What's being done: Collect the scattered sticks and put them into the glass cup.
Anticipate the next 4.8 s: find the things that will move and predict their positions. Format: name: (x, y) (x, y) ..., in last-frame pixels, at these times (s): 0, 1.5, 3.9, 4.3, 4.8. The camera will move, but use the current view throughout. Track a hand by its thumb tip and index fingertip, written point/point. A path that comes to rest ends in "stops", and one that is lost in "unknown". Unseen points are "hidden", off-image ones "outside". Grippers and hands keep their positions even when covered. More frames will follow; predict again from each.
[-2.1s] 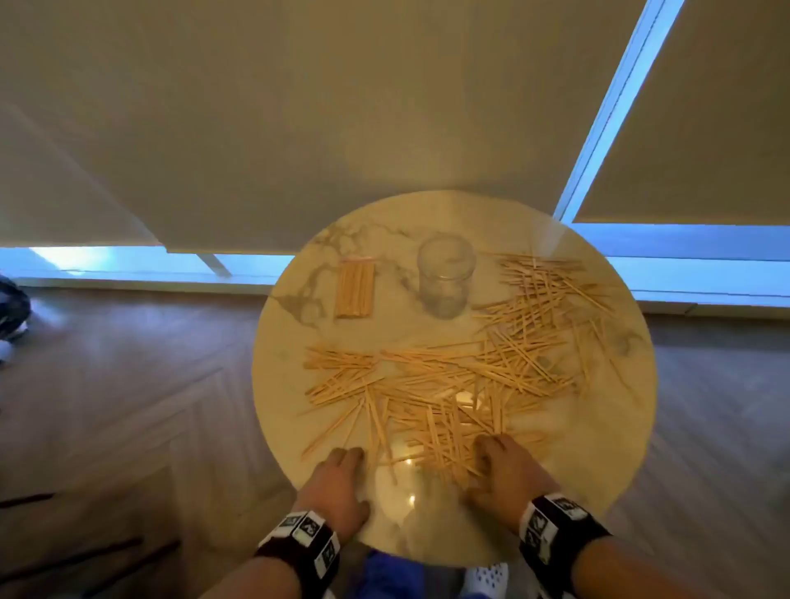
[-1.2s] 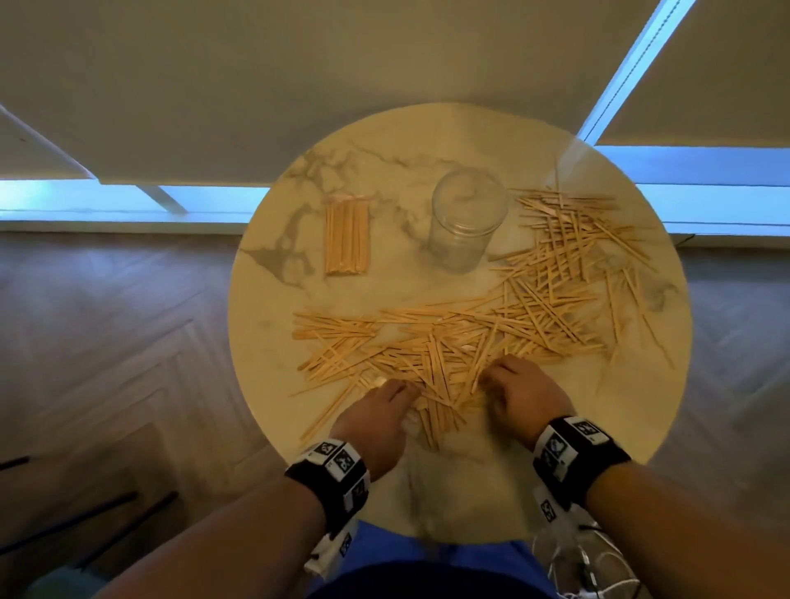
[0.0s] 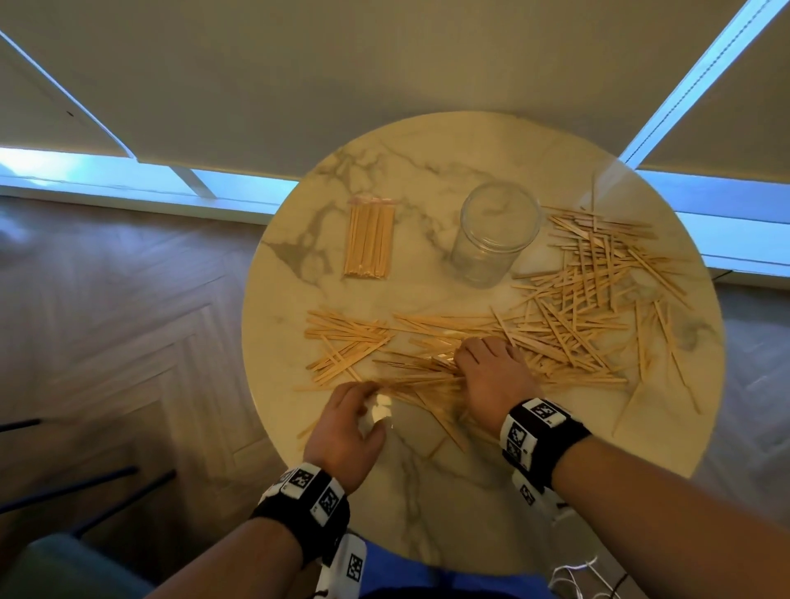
bundle of wooden sticks: (454, 374) (478, 322) (510, 242) (524, 221) (499, 244)
left hand: (385, 421)/(379, 385) (493, 312)/(498, 331) (469, 204)/(494, 211) (498, 252)/(466, 191) (481, 255)/(468, 195)
right hand: (472, 373)/(456, 358) (482, 334)/(475, 330) (467, 204)/(490, 209) (502, 181)/(520, 197) (462, 242)/(483, 225)

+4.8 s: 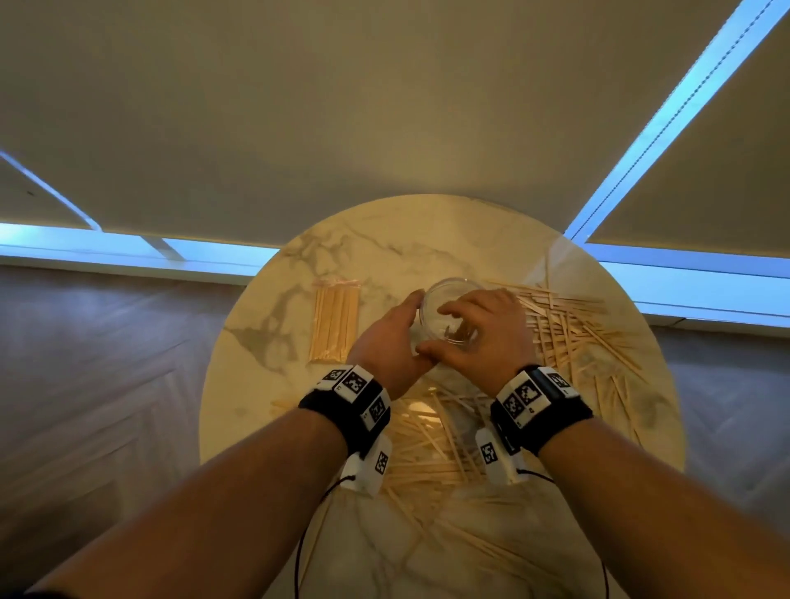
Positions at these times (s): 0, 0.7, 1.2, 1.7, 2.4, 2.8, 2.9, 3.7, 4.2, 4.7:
bundle of wooden sticks: hidden (344, 446) (334, 443) (309, 449) (340, 440) (351, 402) (357, 377) (521, 300) (457, 372) (485, 334)
left hand: (441, 351)/(427, 290) (319, 543)/(292, 498) (311, 503)/(282, 438) (295, 467)/(273, 425) (271, 484)/(275, 465) (343, 537)/(342, 517) (358, 535)/(352, 522) (410, 358)/(463, 366) (432, 349)/(471, 353) (440, 329)/(460, 355)
right hand: (421, 345)/(442, 321) (414, 539)/(399, 513) (357, 482)/(350, 423) (331, 467)/(315, 437) (332, 448)/(320, 434) (339, 413)/(337, 401) (347, 384)/(343, 379) (530, 237)/(488, 295) (406, 362)/(424, 356) (453, 303)/(472, 321)

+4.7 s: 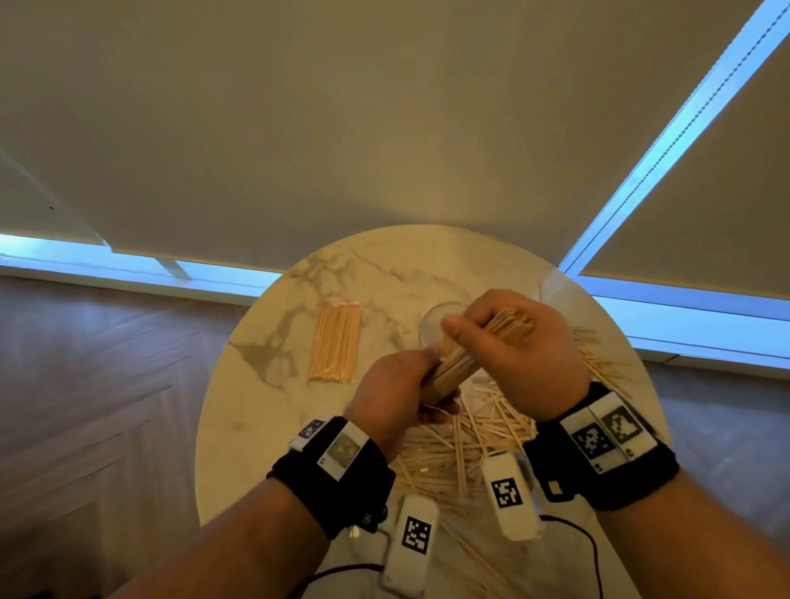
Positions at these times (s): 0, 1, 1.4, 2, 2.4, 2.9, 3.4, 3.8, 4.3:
bundle of wooden sticks: (479, 353) (459, 343) hidden hidden hidden hidden hidden hidden hidden
pile of loose wooden sticks: (488, 426) (488, 426) (521, 417) (515, 439) (513, 451) (496, 454) (484, 442) (463, 451) (447, 466)
left hand: (437, 349)/(455, 373) (469, 365)/(432, 304) (430, 453)/(414, 398) (435, 508)/(433, 448) (479, 568)/(493, 507) (489, 528)/(492, 493) (425, 488)/(424, 443) (407, 494)/(411, 452) (400, 507)/(400, 464)
right hand: (449, 321)/(466, 338) (492, 323)/(500, 324) (567, 385)/(585, 357) (566, 430)/(565, 405) (595, 526)/(614, 483) (524, 524)/(524, 491) (471, 455)/(462, 418) (470, 474)/(462, 420) (471, 453)/(456, 426)

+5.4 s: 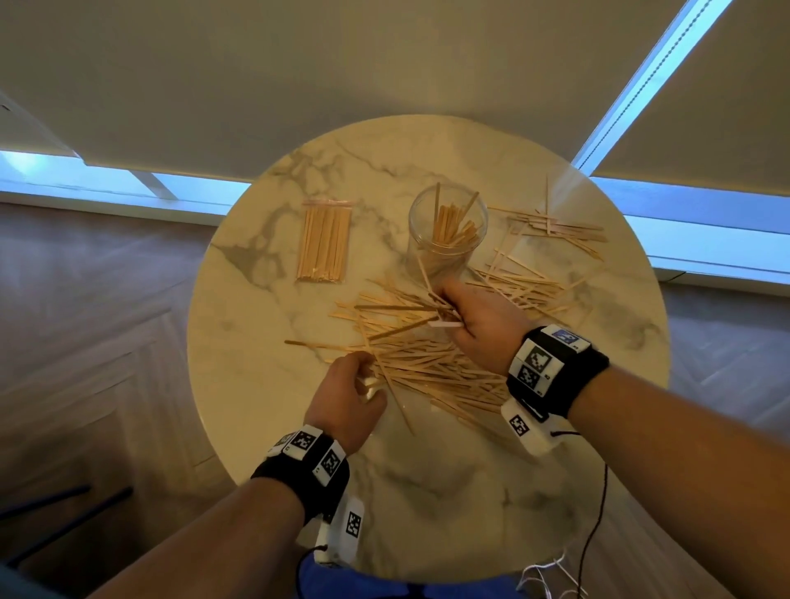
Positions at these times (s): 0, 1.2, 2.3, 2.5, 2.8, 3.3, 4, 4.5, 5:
bundle of wooden sticks: (451, 317) (486, 179) (459, 227) (448, 235) (437, 242) (433, 235) (488, 163) (453, 213) (451, 230)
left hand: (384, 389)/(372, 357) (418, 274)/(459, 304) (421, 242)/(447, 247) (423, 242)/(451, 248) (419, 250)/(447, 253) (413, 242)/(446, 250) (407, 206)/(424, 208) (451, 247)/(439, 192) (444, 264)/(409, 198)
right hand: (437, 319)/(433, 306) (476, 134)/(453, 172) (408, 189)/(415, 228) (396, 216)/(396, 224) (393, 242)/(387, 187) (379, 220)/(386, 190) (453, 115)/(460, 155) (414, 204)/(439, 181) (493, 182)/(489, 163)

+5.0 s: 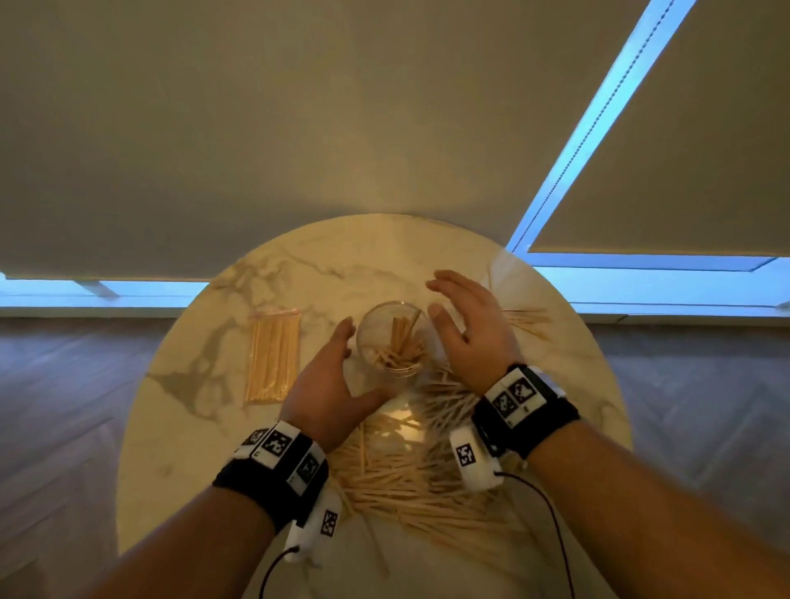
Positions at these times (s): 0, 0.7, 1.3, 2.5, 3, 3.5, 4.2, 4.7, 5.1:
bundle of wooden sticks: hidden (483, 398) (481, 442) (446, 430) (423, 374) (431, 328) (389, 387) (409, 350) (390, 331)
pile of loose wooden sticks: (413, 467) (438, 473) (448, 507) (408, 500) stops
left hand: (396, 387)/(354, 318) (404, 560)/(402, 490) (380, 581)/(358, 521) (382, 568)/(379, 515) (350, 460)/(366, 461) (385, 399)/(428, 393) (378, 386)/(403, 375) (365, 355)/(387, 363) (409, 374)/(383, 320)
right hand: (433, 305)/(428, 282) (493, 380)/(471, 356) (473, 419)/(481, 413) (444, 436)/(432, 416) (428, 403)/(418, 404) (359, 366)/(371, 387) (323, 403)/(328, 355) (370, 329)/(390, 347) (356, 317)/(378, 325)

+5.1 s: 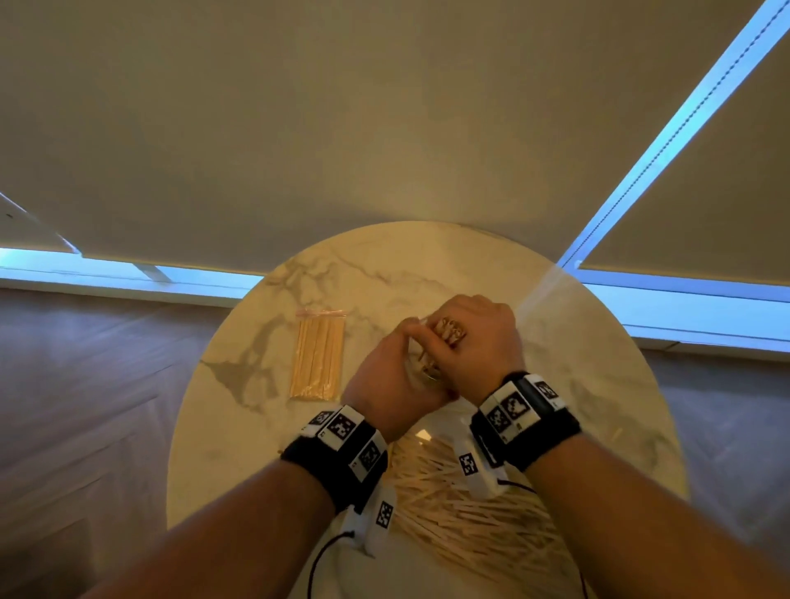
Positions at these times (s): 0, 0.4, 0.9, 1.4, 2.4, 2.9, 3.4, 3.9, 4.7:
bundle of wooden sticks: hidden hidden (505, 523) (531, 535) (500, 514) (481, 508) (461, 500) (461, 488) (507, 489)
pile of loose wooden sticks: (457, 509) (457, 509) (476, 522) (485, 535) (465, 530) (432, 525) (398, 546) stops
left hand: (458, 389)/(434, 331) (450, 386)/(428, 319) (428, 547)/(431, 463) (467, 577)/(464, 525) (440, 548)/(435, 505) (442, 536)/(435, 508) (395, 561)/(391, 508) (379, 558)/(371, 511) (388, 518)/(381, 492)
right hand: (410, 326)/(429, 336) (400, 341)/(401, 296) (596, 482)/(603, 442) (593, 582)/(587, 512) (522, 524)/(496, 491) (480, 574)/(478, 466) (470, 510)/(461, 468) (472, 482)/(468, 466) (498, 483)/(520, 493)

